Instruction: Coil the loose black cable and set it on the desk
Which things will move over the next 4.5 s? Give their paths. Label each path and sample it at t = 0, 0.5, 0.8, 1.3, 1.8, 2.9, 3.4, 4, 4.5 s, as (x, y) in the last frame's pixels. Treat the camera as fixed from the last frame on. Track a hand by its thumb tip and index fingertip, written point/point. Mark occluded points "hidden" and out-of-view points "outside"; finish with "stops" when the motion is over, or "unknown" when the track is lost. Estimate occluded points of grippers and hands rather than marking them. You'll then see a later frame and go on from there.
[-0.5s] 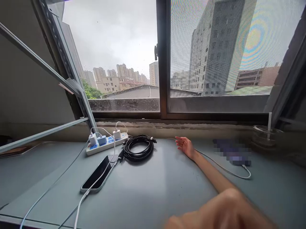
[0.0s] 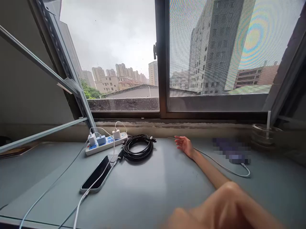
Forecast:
thick black HDMI cable: (138, 146) (138, 146) (137, 144) (138, 138) (132, 129) (175, 163) (172, 162) (174, 166) (178, 172)

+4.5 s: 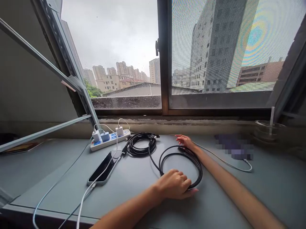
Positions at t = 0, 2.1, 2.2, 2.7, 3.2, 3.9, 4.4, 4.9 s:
left hand: (196, 193)/(183, 188) (154, 151)/(154, 145) (154, 151)/(154, 146) (153, 149)/(152, 150) (178, 160)/(177, 160) (181, 164)/(181, 165) (178, 164)/(183, 167) (183, 167)/(182, 168)

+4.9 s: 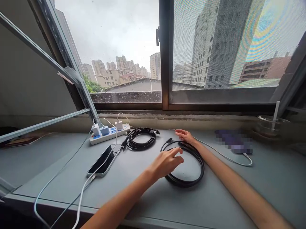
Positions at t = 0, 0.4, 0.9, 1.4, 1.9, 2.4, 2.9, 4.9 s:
thick black HDMI cable: (183, 163) (183, 163) (183, 163) (183, 163) (183, 163) (177, 156) (163, 134) (184, 108)
left hand: (182, 161)/(181, 162) (185, 166)/(181, 163) (181, 162)/(182, 161) (182, 163)/(185, 158) (189, 180)/(185, 169) (179, 171)/(174, 173) (159, 129)/(157, 142) (112, 81)/(122, 89)
right hand: (176, 132)/(175, 132) (176, 131)/(175, 132) (178, 129)/(176, 131) (178, 129)/(176, 131) (178, 130)/(176, 131) (178, 128)/(176, 130) (176, 128)/(174, 129) (256, 64)/(241, 65)

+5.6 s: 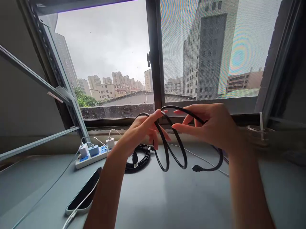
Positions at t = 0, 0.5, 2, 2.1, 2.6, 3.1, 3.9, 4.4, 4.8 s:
thick black HDMI cable: (178, 135) (171, 134) (170, 117) (168, 113) (162, 119) (184, 124) (173, 113) (170, 114) (175, 122)
left hand: (164, 110)/(173, 121) (161, 108)/(164, 126) (163, 112)/(156, 106) (159, 108)/(158, 111) (152, 109)/(143, 124) (175, 130)/(177, 141) (160, 113)/(162, 116) (155, 111)/(157, 111) (168, 112)/(167, 119)
right hand: (174, 125)/(176, 118) (173, 120)/(165, 114) (176, 104)/(170, 94) (178, 101)/(174, 90) (171, 106)/(172, 95) (182, 107)/(178, 95) (184, 102)/(187, 90) (174, 106)/(174, 88) (184, 102)/(175, 99)

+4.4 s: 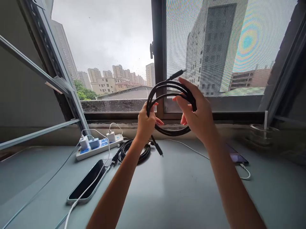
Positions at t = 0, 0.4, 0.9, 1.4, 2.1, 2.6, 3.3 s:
thick black HDMI cable: (172, 108) (177, 117) (172, 117) (167, 112) (171, 115) (166, 121) (174, 155)
left hand: (157, 104)/(159, 105) (170, 105)/(169, 114) (160, 98)/(149, 118) (149, 92)/(136, 115) (151, 93)/(138, 116) (155, 101)/(144, 118) (164, 146)/(168, 138)
right hand: (178, 99)/(178, 79) (188, 95)/(179, 92) (179, 104)/(182, 90) (176, 101)/(182, 102) (177, 102)/(191, 117) (186, 95)/(175, 96) (179, 148)/(181, 149)

